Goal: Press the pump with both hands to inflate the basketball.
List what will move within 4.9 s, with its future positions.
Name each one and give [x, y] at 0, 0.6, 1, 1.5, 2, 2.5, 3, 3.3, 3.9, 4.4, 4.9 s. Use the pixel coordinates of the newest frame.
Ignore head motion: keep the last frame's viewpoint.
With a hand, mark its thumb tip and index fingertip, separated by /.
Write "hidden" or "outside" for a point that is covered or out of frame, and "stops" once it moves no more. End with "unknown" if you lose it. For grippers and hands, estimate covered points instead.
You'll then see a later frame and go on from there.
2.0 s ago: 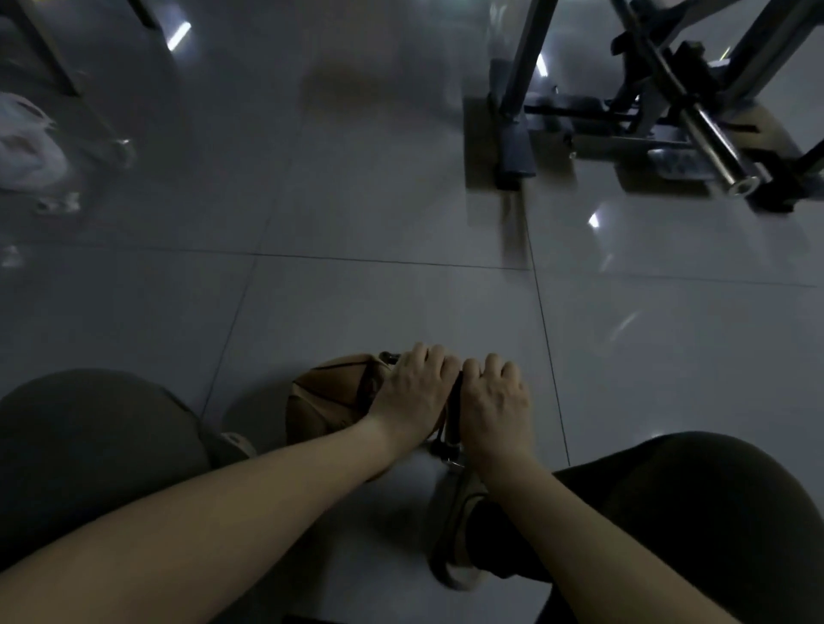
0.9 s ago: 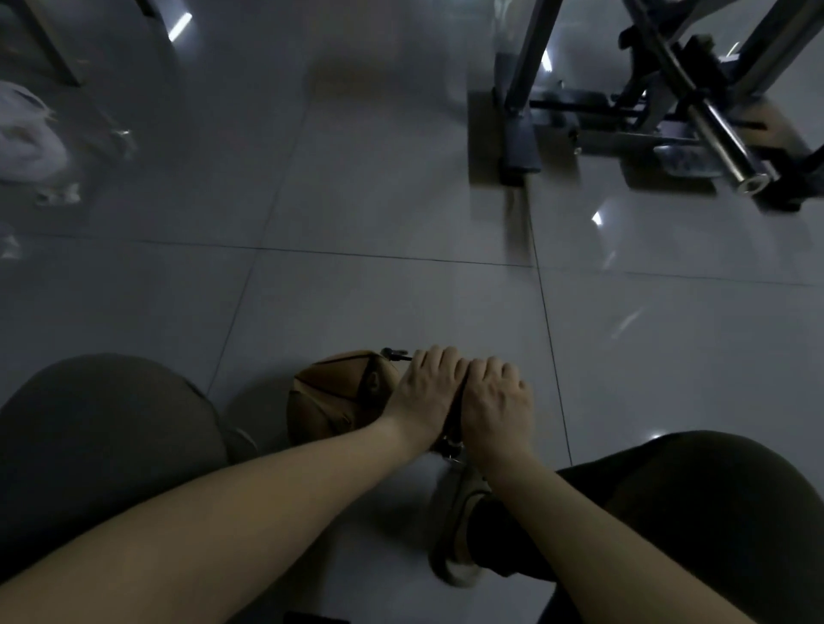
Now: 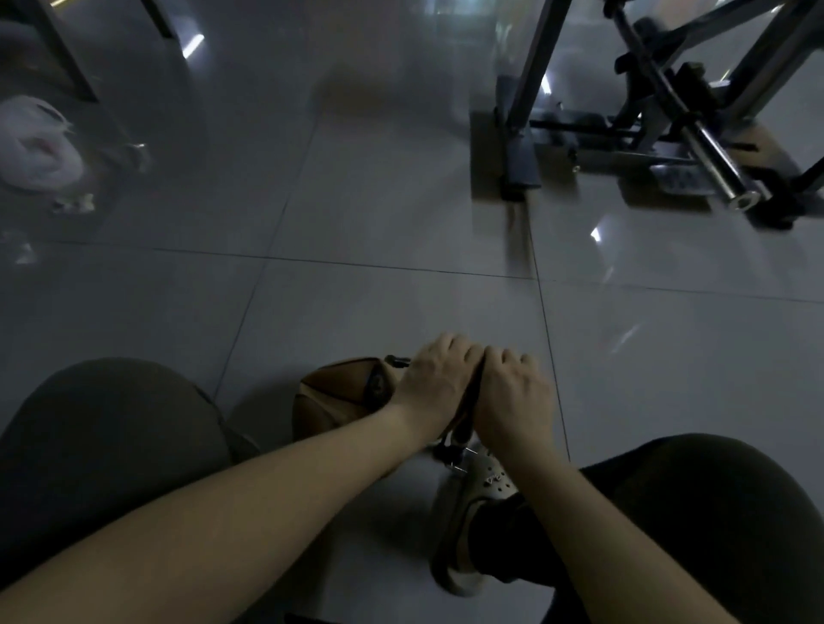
black hand air pump: [469, 407] [465, 434] [479, 395] [462, 431] [476, 388] [457, 426] [471, 397] [459, 407] [449, 432] [448, 413] [453, 435]
left hand: [465, 377]/[470, 369] [466, 403]/[475, 393] [475, 358]/[479, 353] [465, 414]/[462, 394] [476, 340]/[479, 337] [459, 409]/[456, 393] [468, 348]/[469, 344] [456, 369]/[454, 368] [445, 405]/[453, 394] [442, 375]/[441, 369] [451, 402]/[456, 391]
right hand: [480, 373]/[482, 370] [474, 427]/[476, 413] [495, 357]/[509, 347] [468, 424]/[477, 399] [492, 350]/[504, 340] [468, 407]/[472, 395] [485, 361]/[494, 353] [475, 374]/[477, 371] [457, 424]/[457, 417] [462, 378]/[463, 380] [458, 434]/[457, 405]

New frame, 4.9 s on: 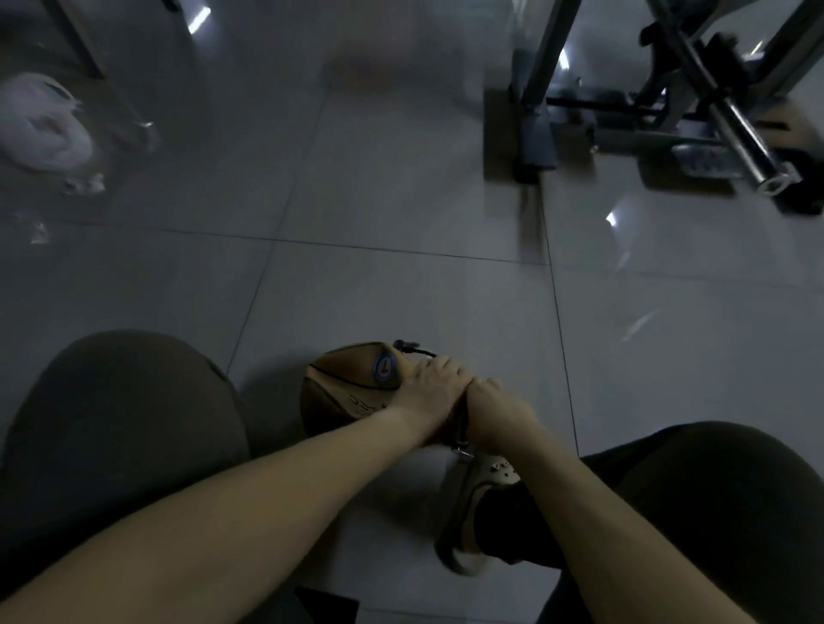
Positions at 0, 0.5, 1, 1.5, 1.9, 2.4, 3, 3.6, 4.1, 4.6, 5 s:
black hand air pump: [461, 419] [468, 399] [465, 414] [475, 385] [465, 415] [481, 374] [468, 425] [477, 393] [466, 424] [482, 391] [465, 421]
left hand: [460, 386]/[465, 376] [474, 357]/[469, 350] [473, 401]/[468, 382] [474, 341]/[476, 335] [470, 390]/[467, 379] [474, 325]/[482, 319] [477, 383]/[478, 381] [475, 349]/[480, 347] [465, 408]/[466, 389] [479, 348]/[483, 346] [467, 406]/[466, 383]
right hand: [466, 418]/[466, 390] [484, 363]/[490, 352] [478, 408]/[476, 394] [487, 348]/[494, 344] [474, 403]/[482, 388] [497, 342]/[505, 333] [483, 409]/[488, 394] [501, 363]/[502, 357] [475, 415]/[476, 398] [496, 358]/[502, 348] [476, 408]/[483, 389]

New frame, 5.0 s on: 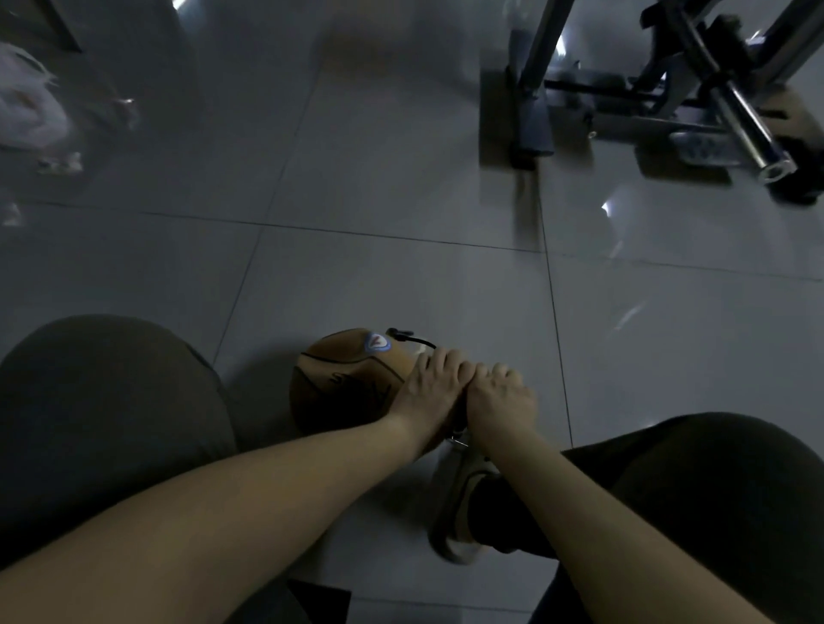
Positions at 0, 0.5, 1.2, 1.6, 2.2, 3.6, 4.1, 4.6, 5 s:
black hand air pump: [460, 412] [476, 370] [459, 414] [474, 372] [458, 414] [468, 376] [458, 403] [455, 402] [462, 382]
left hand: [461, 396]/[461, 372] [479, 317]/[486, 305] [455, 398]/[458, 374] [474, 325]/[479, 315] [459, 396]/[457, 376] [460, 329]/[466, 320] [457, 374]/[456, 365] [445, 371]/[456, 359] [452, 341]/[456, 339]
right hand: [471, 398]/[478, 379] [491, 326]/[505, 319] [460, 414]/[467, 388] [486, 336]/[499, 327] [470, 400]/[471, 384] [487, 335]/[494, 333] [470, 381]/[478, 370] [470, 392]/[469, 387] [485, 357]/[485, 350]

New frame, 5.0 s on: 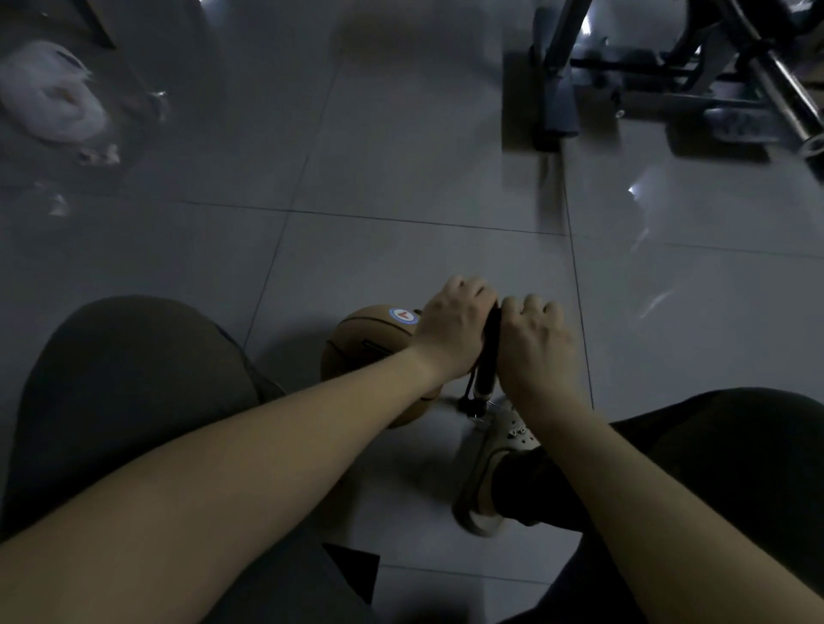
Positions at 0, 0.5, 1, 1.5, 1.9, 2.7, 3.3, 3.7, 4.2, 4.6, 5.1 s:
black hand air pump: [488, 355] [501, 390] [510, 357] [497, 388] [506, 345] [501, 378] [511, 350] [497, 383] [509, 344] [496, 369] [489, 396]
left hand: [478, 316]/[482, 313] [496, 362]/[499, 355] [515, 306]/[514, 299] [498, 363]/[497, 352] [497, 298]/[502, 288] [496, 365]/[498, 353] [500, 305]/[504, 304] [491, 368]/[492, 354] [505, 291]/[504, 285] [479, 345]/[488, 338] [491, 374]/[492, 357]
right hand: [510, 331]/[511, 324] [509, 385]/[511, 367] [541, 318]/[545, 314] [506, 385]/[514, 366] [534, 313]/[538, 305] [511, 379]/[512, 371] [528, 314]/[536, 313] [512, 379]/[518, 362] [532, 302]/[543, 295] [518, 338]/[517, 336] [500, 400]/[498, 381]

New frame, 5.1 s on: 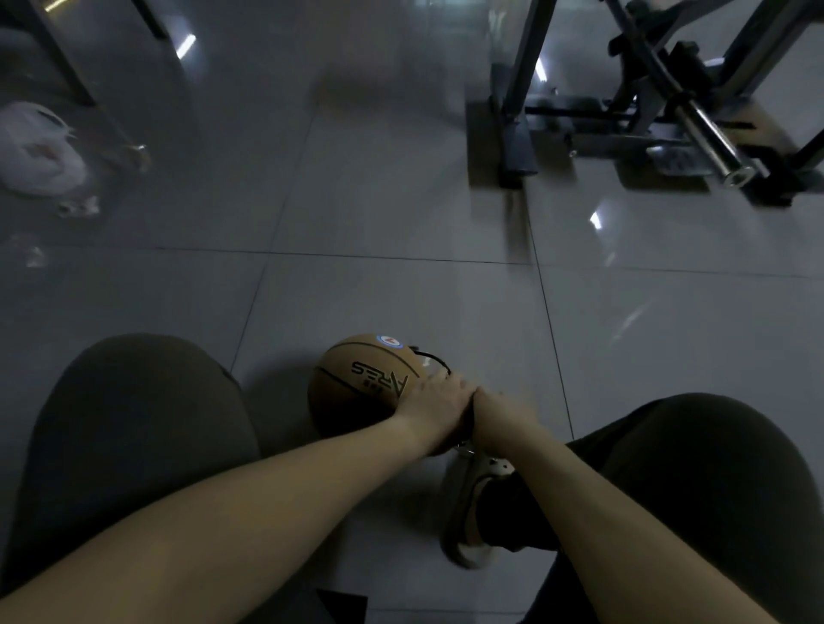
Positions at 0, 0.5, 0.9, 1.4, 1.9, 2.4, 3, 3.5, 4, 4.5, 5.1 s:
black hand air pump: [466, 422] [474, 372] [472, 409] [460, 366] [456, 388] [462, 379] [462, 365] [467, 380] [469, 355] [465, 376] [473, 351]
left hand: [466, 401]/[466, 384] [464, 329]/[468, 324] [467, 388]/[469, 377] [445, 331]/[439, 312] [384, 363]/[367, 342] [391, 396]/[343, 345] [393, 393]/[342, 348] [395, 378]/[343, 335] [387, 384]/[337, 342] [389, 370]/[344, 332] [388, 365]/[345, 331]
right hand: [476, 426]/[474, 407] [493, 345]/[498, 340] [481, 402]/[489, 384] [473, 357]/[474, 317] [463, 389]/[458, 334] [465, 398]/[465, 329] [465, 378]/[466, 316] [468, 390]/[471, 335] [480, 339]/[478, 274] [472, 387]/[468, 329] [486, 341]/[491, 292]

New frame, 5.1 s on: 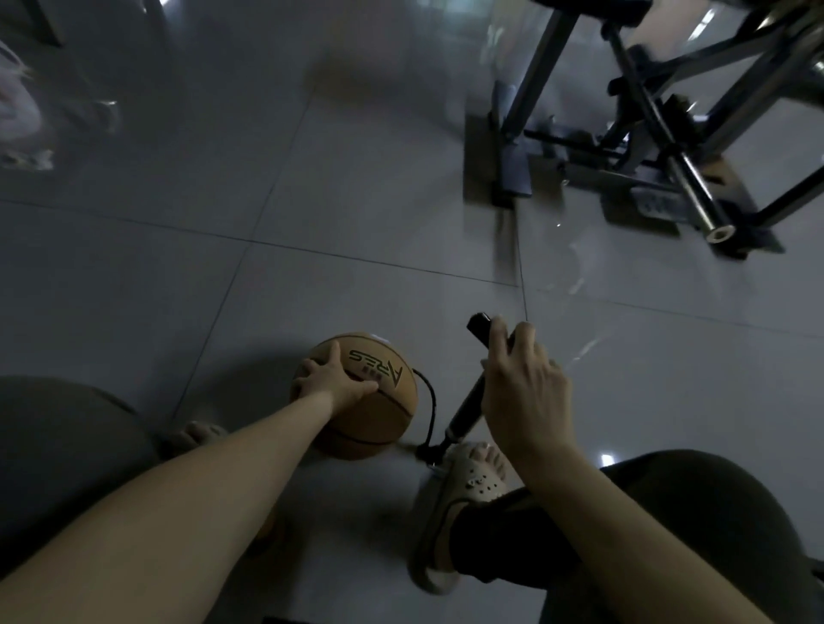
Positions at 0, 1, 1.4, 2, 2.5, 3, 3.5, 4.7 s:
black hand air pump: [479, 383] [460, 400] [475, 385] [416, 419] [455, 431] [487, 392] [472, 433] [474, 427]
left hand: [377, 382]/[333, 340] [377, 374]/[335, 341] [465, 355]/[473, 294] [421, 403]/[417, 353] [448, 411]/[449, 396] [481, 345]/[480, 337] [465, 414]/[464, 405] [464, 396]/[463, 399]
right hand: [493, 375]/[504, 325] [470, 422]/[473, 364] [490, 365]/[498, 335] [428, 421]/[433, 390] [467, 428]/[468, 401] [524, 358]/[526, 357] [490, 437]/[496, 417] [499, 431]/[504, 404]

